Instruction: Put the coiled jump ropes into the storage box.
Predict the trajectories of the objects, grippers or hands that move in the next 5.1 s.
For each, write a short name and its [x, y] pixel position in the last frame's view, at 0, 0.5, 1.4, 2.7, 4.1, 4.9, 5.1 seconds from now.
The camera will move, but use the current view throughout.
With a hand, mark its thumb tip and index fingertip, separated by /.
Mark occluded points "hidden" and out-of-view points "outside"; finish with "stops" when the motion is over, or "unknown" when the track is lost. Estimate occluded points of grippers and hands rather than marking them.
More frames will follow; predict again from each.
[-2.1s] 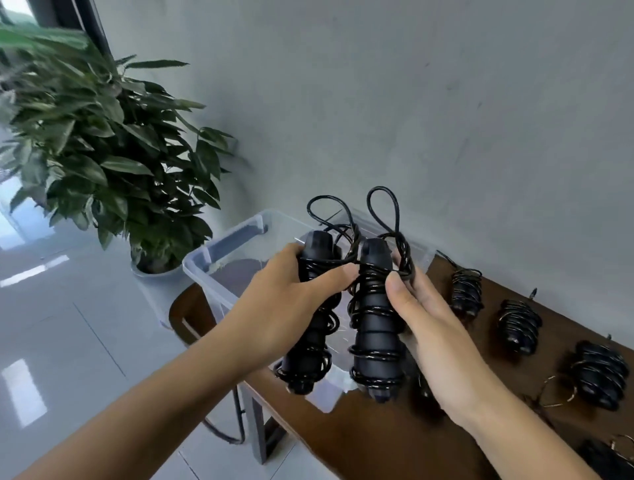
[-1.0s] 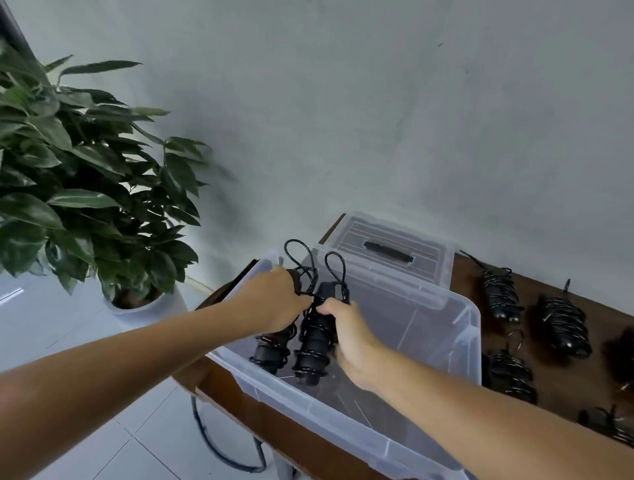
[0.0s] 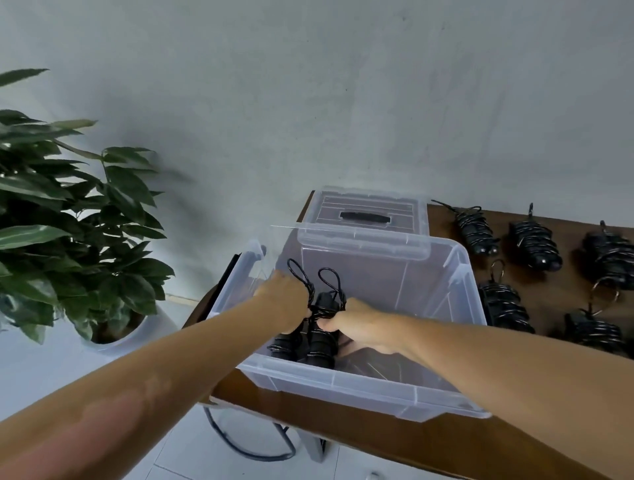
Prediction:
black coiled jump rope: [323, 335] [315, 334] [320, 323] [326, 349] stops
black coiled jump rope: [505, 308] [505, 308] [505, 308] [483, 327] [419, 260] [357, 329] [352, 336]
black coiled jump rope: [594, 334] [594, 334] [594, 334] [584, 360] [507, 266] [413, 318] [412, 334]
left hand: [311, 304]/[291, 296] [297, 320]/[286, 303] [286, 284]/[289, 280] [568, 319]/[491, 312] [507, 239]/[478, 237] [383, 325]/[356, 294] [373, 328]/[347, 298]
right hand: [317, 327]/[321, 323] [309, 323]/[325, 307] [324, 315]/[350, 326] [612, 328]/[629, 325] [548, 231]/[526, 239] [384, 296]/[410, 300] [377, 319]/[410, 313]

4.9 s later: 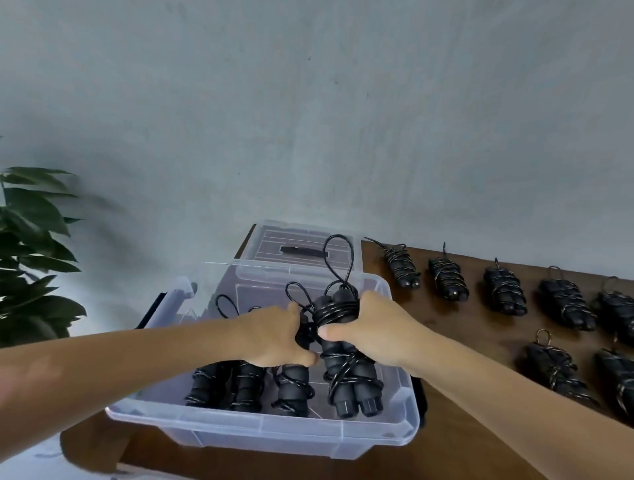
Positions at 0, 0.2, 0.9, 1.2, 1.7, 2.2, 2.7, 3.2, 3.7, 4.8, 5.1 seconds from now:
black coiled jump rope: [295, 366] [287, 374] [294, 382] [293, 385] [280, 388] [329, 355] stops
black coiled jump rope: [348, 351] [343, 368] [337, 385] [332, 384] [318, 387] [361, 355] stops
black coiled jump rope: [401, 266] [401, 266] [401, 266] [401, 266] [401, 266] [401, 266] [401, 266] [401, 266] [400, 256] [427, 254] [407, 303]
left hand: [317, 361]/[292, 330] [308, 364]/[283, 335] [310, 381]/[290, 340] [312, 376]/[296, 332] [301, 377]/[280, 341] [319, 364]/[327, 349] [332, 351]/[356, 344] [347, 329]/[371, 324] [355, 323]/[382, 321] [370, 338]/[386, 338] [369, 341]/[378, 343]
right hand: [316, 332]/[340, 335] [310, 356]/[340, 348] [313, 378]/[353, 335] [324, 372]/[330, 366] [301, 382]/[325, 367] [318, 349]/[326, 361] [407, 260]/[402, 264] [406, 261]/[422, 257] [393, 270]/[405, 273] [420, 249]/[426, 236] [392, 305]/[402, 256]

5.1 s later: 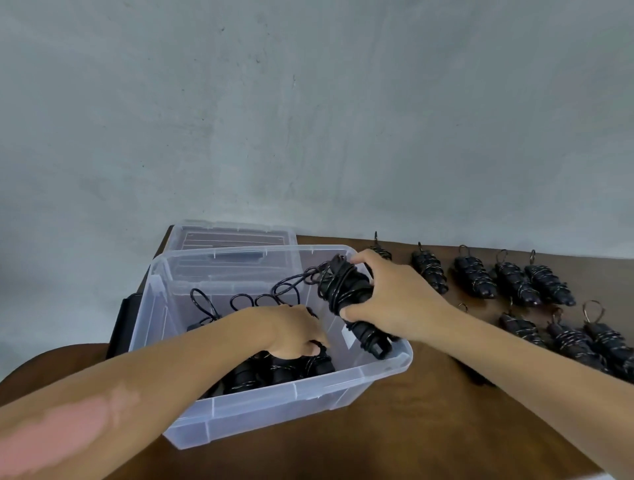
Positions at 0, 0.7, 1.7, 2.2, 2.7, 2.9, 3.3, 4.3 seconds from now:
black coiled jump rope: [355, 305] [332, 332] [330, 342] [329, 346] [338, 347] stops
black coiled jump rope: [474, 368] [474, 368] [474, 368] [474, 368] [474, 368] [474, 368] [493, 344] [398, 247]
left hand: [318, 347]/[325, 346] [311, 355]/[322, 343] [307, 366]/[319, 346] [300, 365]/[320, 345] [326, 332]/[307, 335] [345, 316]/[326, 327] [352, 312]/[341, 323] [343, 308]/[332, 314]
right hand: [341, 312]/[347, 257] [328, 328]/[322, 278] [333, 341]/[324, 304] [334, 339]/[333, 335] [377, 255]/[371, 267] [438, 286]/[435, 291] [446, 338]/[487, 325] [369, 256]/[393, 232]

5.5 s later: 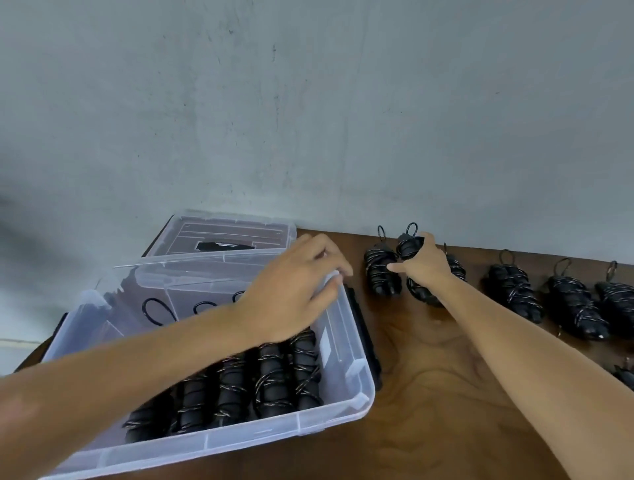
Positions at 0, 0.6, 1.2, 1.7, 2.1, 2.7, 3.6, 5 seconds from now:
black coiled jump rope: [419, 268] [482, 283] [493, 277] [491, 247] [392, 255] [220, 348] [175, 371] [173, 374]
black coiled jump rope: [381, 270] [392, 275] [389, 259] [379, 234] [285, 250] [161, 351] [130, 384] [114, 387]
left hand: [338, 275]/[348, 272] [416, 259]/[384, 252] [412, 266]/[376, 240] [413, 233]/[389, 222] [316, 217]/[295, 212] [197, 316]/[166, 304] [166, 347]/[160, 301] [164, 349]/[166, 291]
right hand: [386, 268]/[421, 235] [432, 282]/[448, 261] [439, 273]/[450, 259] [433, 233]/[434, 220] [348, 236]/[352, 224] [203, 309]/[238, 294] [205, 342]/[212, 327] [174, 333]/[191, 330]

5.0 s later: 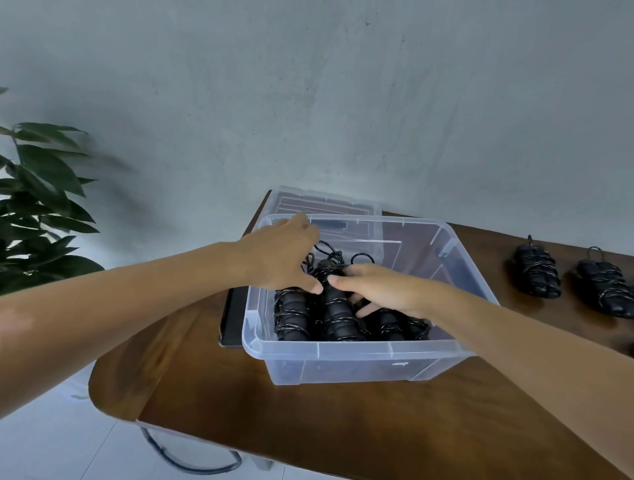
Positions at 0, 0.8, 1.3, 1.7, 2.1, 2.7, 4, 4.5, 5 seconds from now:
black coiled jump rope: [337, 305] [342, 323] stops
black coiled jump rope: [536, 270] [536, 270] [536, 270] [532, 274] [525, 273] [537, 253] [382, 297] [371, 309] [363, 314]
black coiled jump rope: [605, 287] [605, 287] [605, 287] [607, 287] [599, 290] [625, 263] [444, 276] [413, 298] [403, 308]
left hand: [321, 287]/[312, 243] [513, 243]/[496, 240] [563, 260]/[538, 250] [566, 267]/[526, 244] [550, 269]/[521, 246] [570, 247]/[549, 233] [406, 281]/[378, 266] [383, 291]/[357, 276] [378, 301]/[357, 282]
right hand: [327, 276]/[327, 279] [546, 252]/[531, 258] [630, 279]/[617, 280] [607, 274]/[622, 274] [589, 279]/[595, 282] [620, 254]/[604, 257] [416, 269]/[422, 239] [398, 306]/[437, 252] [400, 304]/[402, 275]

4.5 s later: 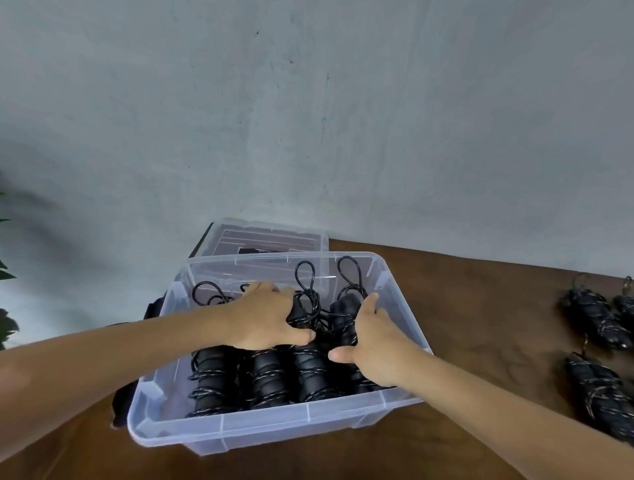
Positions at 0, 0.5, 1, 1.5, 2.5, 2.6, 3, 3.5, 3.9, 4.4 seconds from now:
black coiled jump rope: [310, 351] [303, 357] [504, 398] stops
black coiled jump rope: [352, 336] [342, 348] [343, 359] [545, 399] stops
black coiled jump rope: [602, 396] [602, 396] [602, 396] [602, 396] [602, 396] [602, 396] [611, 401] outside outside [565, 355]
clear plastic storage box: [279, 354] [279, 354] [279, 354] [303, 363] [451, 369] stops
left hand: [316, 334]/[291, 317] [309, 346]/[292, 323] [334, 311]/[339, 301] [386, 325]/[384, 335] [495, 331]/[538, 359] [499, 333]/[540, 359] [541, 359]/[543, 359] [565, 378]/[547, 362] [562, 378]/[550, 357] [537, 380]/[527, 358]
right hand: [333, 349]/[372, 286] [334, 347]/[339, 312] [317, 356]/[342, 310] [384, 331]/[393, 299] [608, 314]/[578, 305] outside/[631, 294] [584, 368]/[611, 387] outside [632, 300]/[632, 299] [541, 338]/[586, 306]

